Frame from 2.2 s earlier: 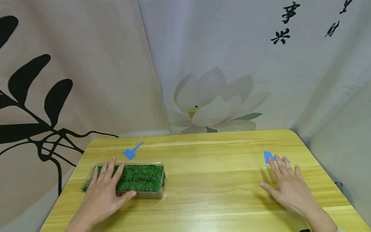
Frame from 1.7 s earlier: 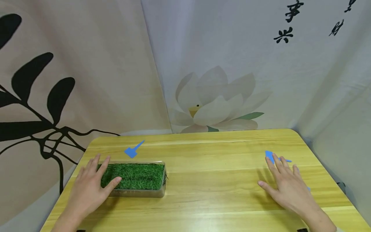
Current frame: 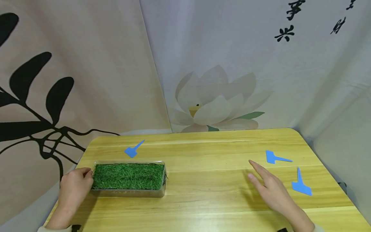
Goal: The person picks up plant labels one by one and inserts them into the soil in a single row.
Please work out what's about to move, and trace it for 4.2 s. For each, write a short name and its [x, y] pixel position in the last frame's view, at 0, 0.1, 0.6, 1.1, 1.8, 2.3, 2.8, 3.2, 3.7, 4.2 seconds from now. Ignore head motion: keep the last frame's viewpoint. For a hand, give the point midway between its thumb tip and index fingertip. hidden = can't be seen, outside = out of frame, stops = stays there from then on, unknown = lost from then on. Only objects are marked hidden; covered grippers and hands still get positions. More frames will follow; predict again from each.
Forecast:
clear planter tray with green turf: [129, 177] [129, 177] [134, 178] [141, 179] [151, 180] [156, 180] [164, 180] [168, 181] [174, 182] [182, 183]
left hand: [89, 172] [89, 172] [95, 172] [102, 172] [112, 173] [118, 173] [125, 174] [130, 175] [136, 176] [143, 177]
right hand: [247, 167] [246, 167] [240, 168] [233, 173] [227, 179] [224, 181] [214, 184] [208, 187] [211, 187] [217, 185]

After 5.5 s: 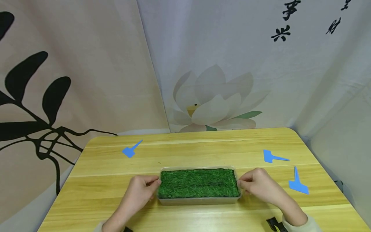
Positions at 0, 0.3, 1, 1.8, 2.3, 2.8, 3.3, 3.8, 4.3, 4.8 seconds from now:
left hand: [159, 179] [161, 179] [163, 179] [163, 180] [164, 180] [163, 181] [162, 179] [144, 157] [134, 148] [132, 146]

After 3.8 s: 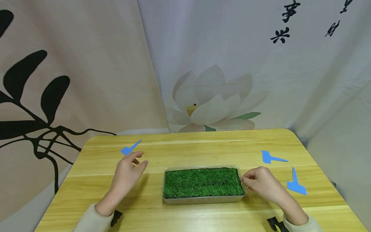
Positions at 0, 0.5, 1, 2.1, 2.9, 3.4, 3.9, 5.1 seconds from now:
blue T-shaped plant label: [129, 150] [129, 150] [130, 150] [129, 150] [129, 150] [128, 151] [129, 150] [125, 142]
left hand: [144, 156] [133, 148] [132, 145] [128, 153] [126, 151] [124, 153] [125, 153] [118, 143]

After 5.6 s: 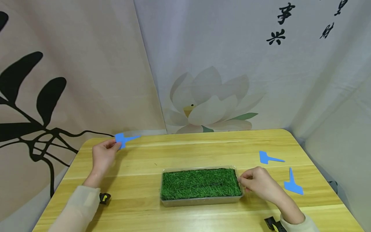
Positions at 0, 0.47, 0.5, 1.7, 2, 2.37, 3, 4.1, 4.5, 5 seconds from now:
blue T-shaped plant label: [124, 140] [128, 140] [129, 140] [145, 148] [148, 150] [153, 153] [164, 163] [172, 177] stops
left hand: [117, 142] [122, 143] [123, 143] [138, 151] [140, 153] [145, 156] [155, 162] [165, 174] stops

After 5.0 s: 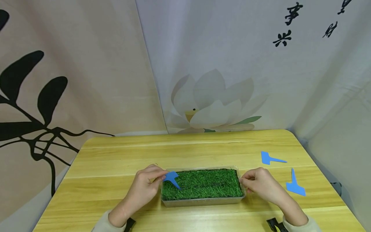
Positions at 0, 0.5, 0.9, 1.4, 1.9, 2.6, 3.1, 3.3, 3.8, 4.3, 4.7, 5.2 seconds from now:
blue T-shaped plant label: [172, 179] [172, 180] [173, 181] [175, 183] stops
left hand: [165, 176] [165, 176] [167, 177] [169, 179] [171, 180] [173, 180] [173, 180] [174, 180] [164, 171] [159, 186] stops

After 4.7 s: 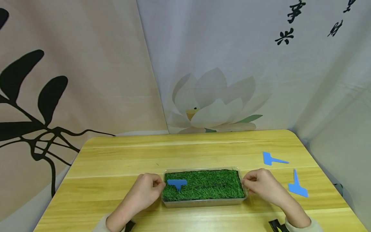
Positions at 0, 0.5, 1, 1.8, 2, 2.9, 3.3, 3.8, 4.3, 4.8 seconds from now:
right hand: [239, 184] [239, 184] [247, 175] [259, 159] [259, 158] [259, 156] [259, 156] [263, 158] [265, 159] [268, 159]

